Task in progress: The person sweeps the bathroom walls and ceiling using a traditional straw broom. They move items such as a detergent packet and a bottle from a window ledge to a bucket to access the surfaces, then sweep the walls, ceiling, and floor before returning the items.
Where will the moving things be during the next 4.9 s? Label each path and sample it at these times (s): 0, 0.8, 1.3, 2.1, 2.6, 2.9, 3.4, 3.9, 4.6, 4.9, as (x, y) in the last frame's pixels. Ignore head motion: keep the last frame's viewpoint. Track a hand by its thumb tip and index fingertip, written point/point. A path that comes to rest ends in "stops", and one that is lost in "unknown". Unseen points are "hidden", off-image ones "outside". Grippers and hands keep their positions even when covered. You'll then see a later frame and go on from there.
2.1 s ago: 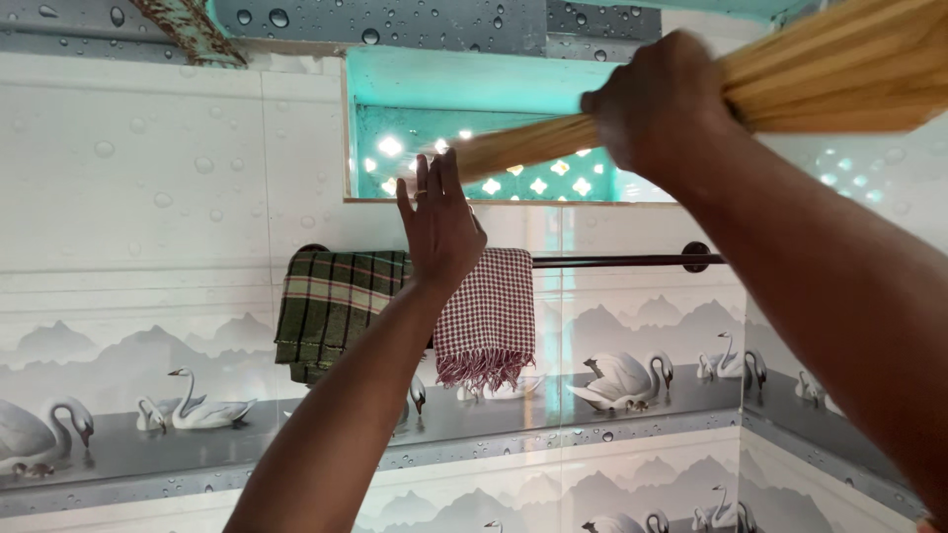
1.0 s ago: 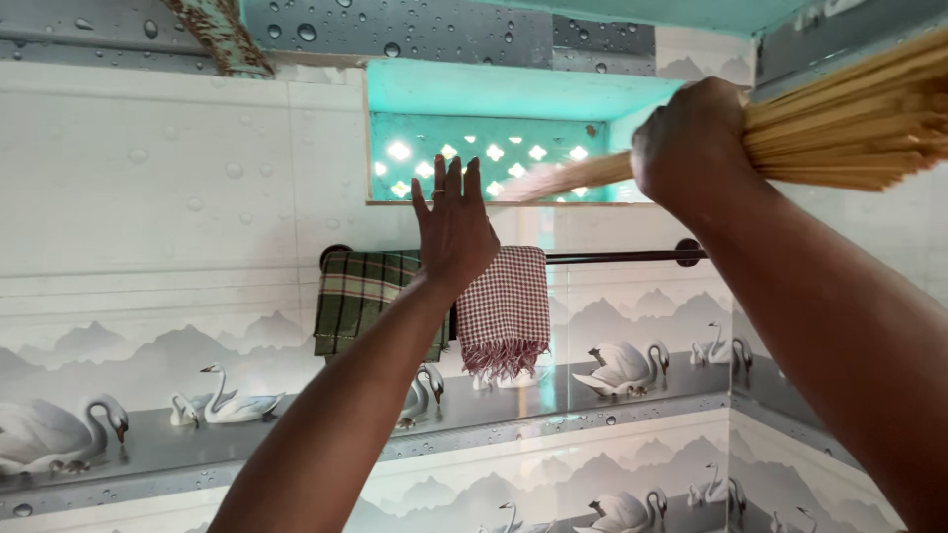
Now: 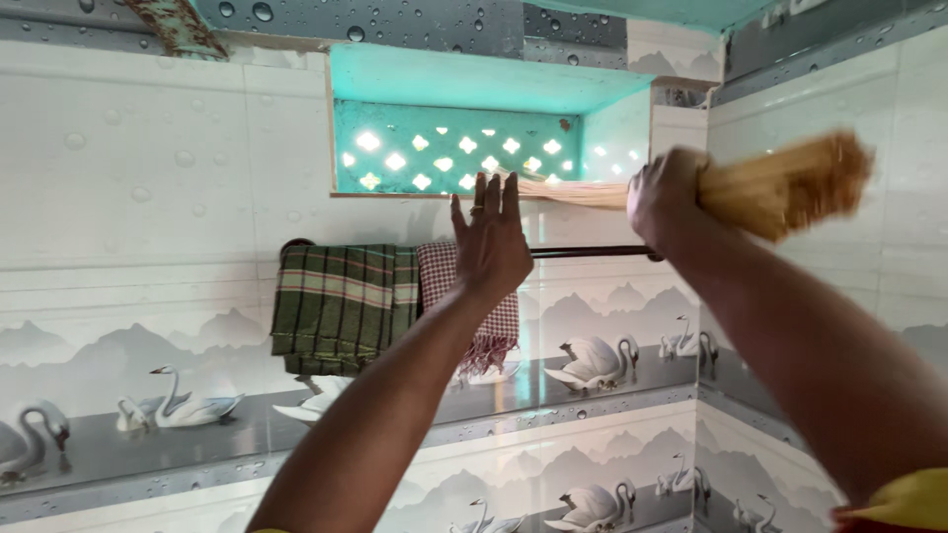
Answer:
straw broom: (640, 195) (730, 139) (723, 181) (669, 180) (655, 170) (688, 217) (716, 199) (704, 178) (693, 198) (683, 148)
left hand: (511, 241)/(505, 175) (581, 221)/(572, 164) (582, 224)/(572, 165) (579, 215)/(576, 153) (584, 202)/(582, 133) (585, 206)/(593, 139) (581, 232)/(590, 155) (596, 242)/(607, 164) (568, 258)/(579, 162) (550, 279)/(571, 176)
right hand: (654, 202)/(639, 186) (733, 149)/(696, 122) (774, 197)/(743, 168) (693, 212)/(697, 184) (715, 202)/(698, 171) (704, 247)/(685, 213) (735, 223)/(722, 199) (745, 207)/(728, 190) (798, 261)/(770, 204) (736, 231)/(740, 186)

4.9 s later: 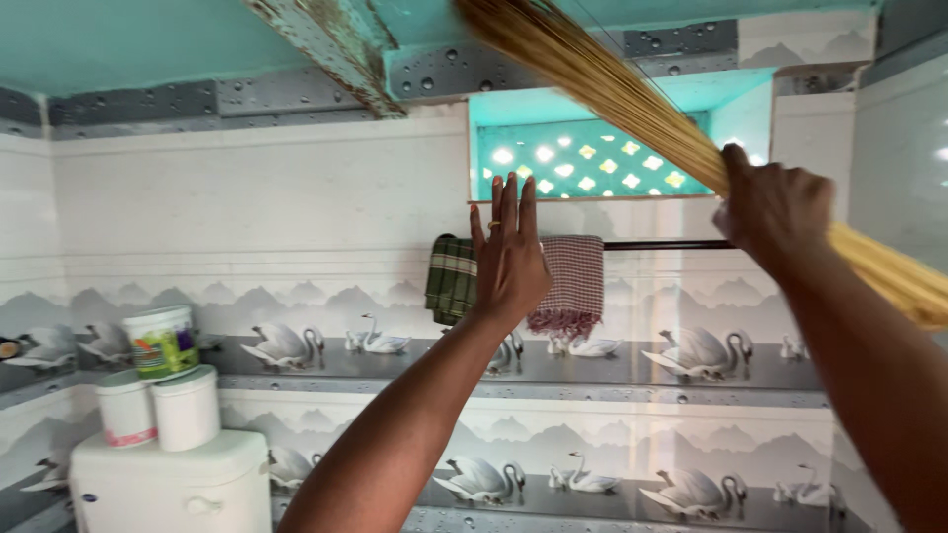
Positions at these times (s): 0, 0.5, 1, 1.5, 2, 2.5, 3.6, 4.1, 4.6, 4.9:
straw broom: (674, 141) (518, 282) (514, 252) (515, 225) (521, 226) (864, 202) (918, 181) (714, 182) (843, 202) (814, 220)
left hand: (524, 246)/(525, 178) (444, 265)/(427, 201) (428, 261)/(406, 201) (448, 258)/(433, 195) (474, 263)/(458, 188) (516, 247)/(502, 171) (711, 247)/(719, 167) (761, 253)/(773, 167) (834, 243)/(854, 152) (850, 259)/(875, 165)
right hand: (729, 209)/(733, 169) (558, 271)/(528, 261) (559, 239)/(532, 220) (550, 226)/(533, 203) (583, 252)/(565, 216) (799, 303)/(822, 269) (847, 276)/(870, 242) (785, 268)/(793, 242) (832, 263)/(833, 250) (833, 268)/(841, 248)

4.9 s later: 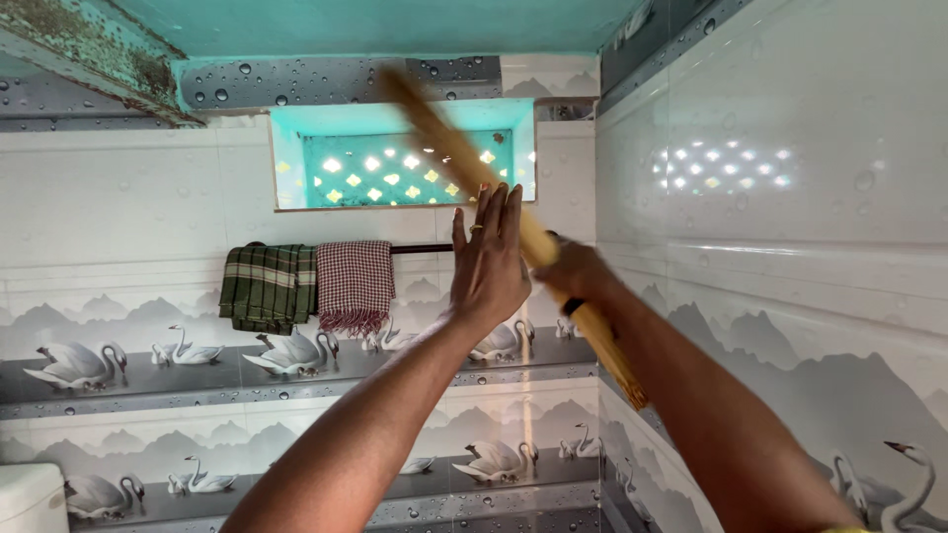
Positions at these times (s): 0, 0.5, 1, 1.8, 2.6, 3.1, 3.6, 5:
straw broom: (526, 230) (559, 217) (562, 252) (462, 437) (393, 381) outside outside (495, 531)
left hand: (508, 262)/(509, 189) (503, 265)/(499, 202) (512, 307)/(507, 247) (415, 432)/(407, 380) (314, 448)/(308, 396) (233, 499)/(228, 450) outside/(245, 505) outside/(396, 506)
right hand: (536, 269)/(549, 252) (555, 265)/(562, 262) (559, 298)/(569, 290) (448, 492)/(457, 485) (377, 449)/(399, 437) outside outside outside

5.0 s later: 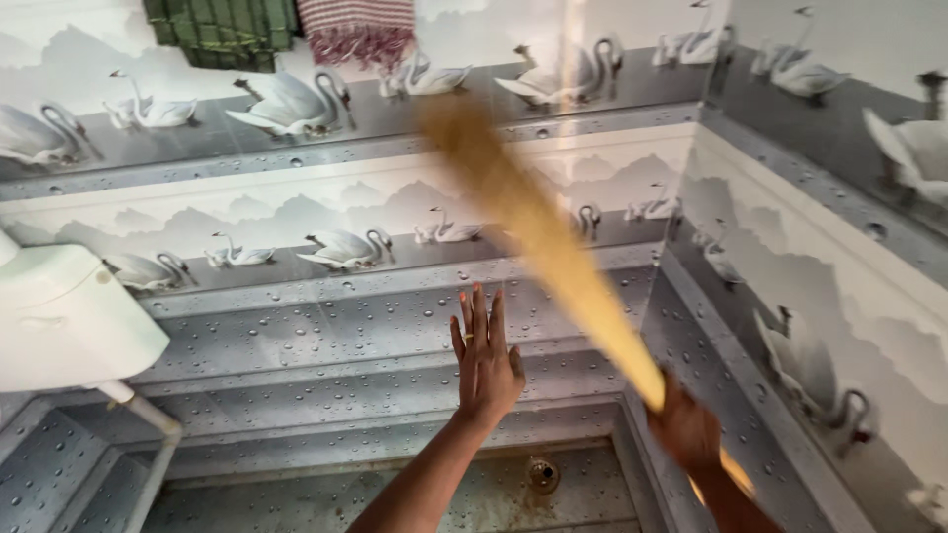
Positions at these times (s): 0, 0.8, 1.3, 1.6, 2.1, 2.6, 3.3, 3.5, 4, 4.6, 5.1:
straw broom: (590, 303) (627, 512) (534, 295) (549, 393) (507, 441) outside (526, 466) (397, 523) (442, 523) outside outside
left hand: (511, 347)/(494, 292) (518, 431)/(503, 375) (473, 417)/(447, 369) (443, 434)/(421, 389) (321, 480)/(293, 443) (270, 468)/(236, 448) (305, 487)/(275, 462) (303, 503)/(273, 481) (313, 502)/(285, 488) (323, 515)/(299, 500) (319, 519)/(295, 503)
right hand: (649, 403)/(665, 365) (640, 452)/(652, 452) (511, 362)/(515, 362) (537, 449)/(549, 454) (487, 451)/(486, 462) outside (510, 502)/(506, 477) (397, 532)/outside outside outside outside

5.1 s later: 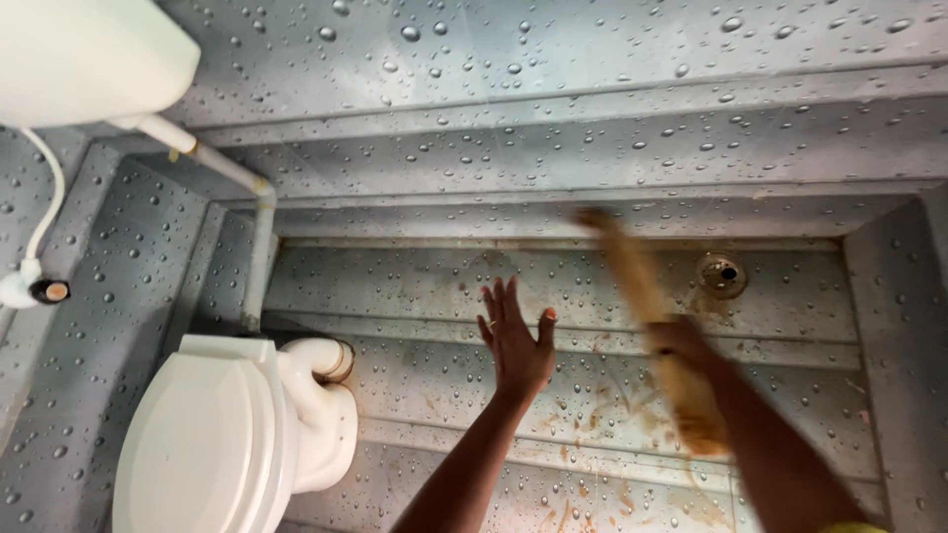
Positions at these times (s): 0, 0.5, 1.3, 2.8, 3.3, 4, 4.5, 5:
straw broom: (652, 314) (720, 312) (729, 318) (446, 261) (533, 278) (464, 265) (493, 255) (516, 230)
left hand: (552, 309)/(509, 279) (543, 305)/(501, 269) (498, 295)/(462, 268) (354, 300)/(315, 283) (315, 299)/(276, 283) (231, 313)/(195, 298) (240, 315)/(206, 295) (274, 319)/(226, 278)
right hand: (667, 317)/(673, 316) (706, 323)/(702, 331) (690, 324)/(697, 329) (503, 311)/(504, 274) (556, 297)/(540, 263) (478, 281)/(460, 251) (509, 264)/(484, 234) (527, 228)/(514, 205)

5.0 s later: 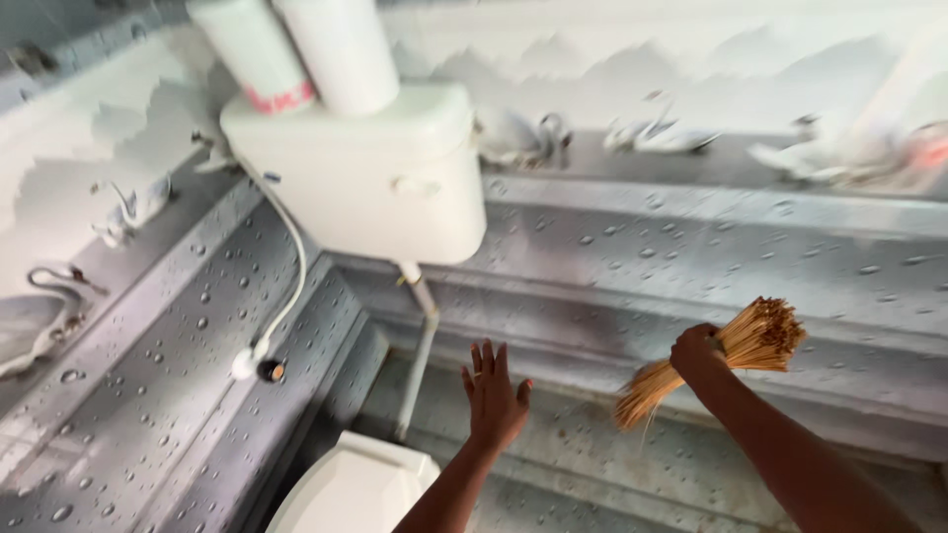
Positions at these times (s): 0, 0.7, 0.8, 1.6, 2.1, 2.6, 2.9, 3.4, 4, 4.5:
straw broom: (689, 363) (928, 246) outside hidden hidden hidden hidden hidden hidden hidden
left hand: (526, 380)/(500, 344) outside/(944, 310) outside unknown
right hand: (700, 362)/(687, 345) outside outside unknown

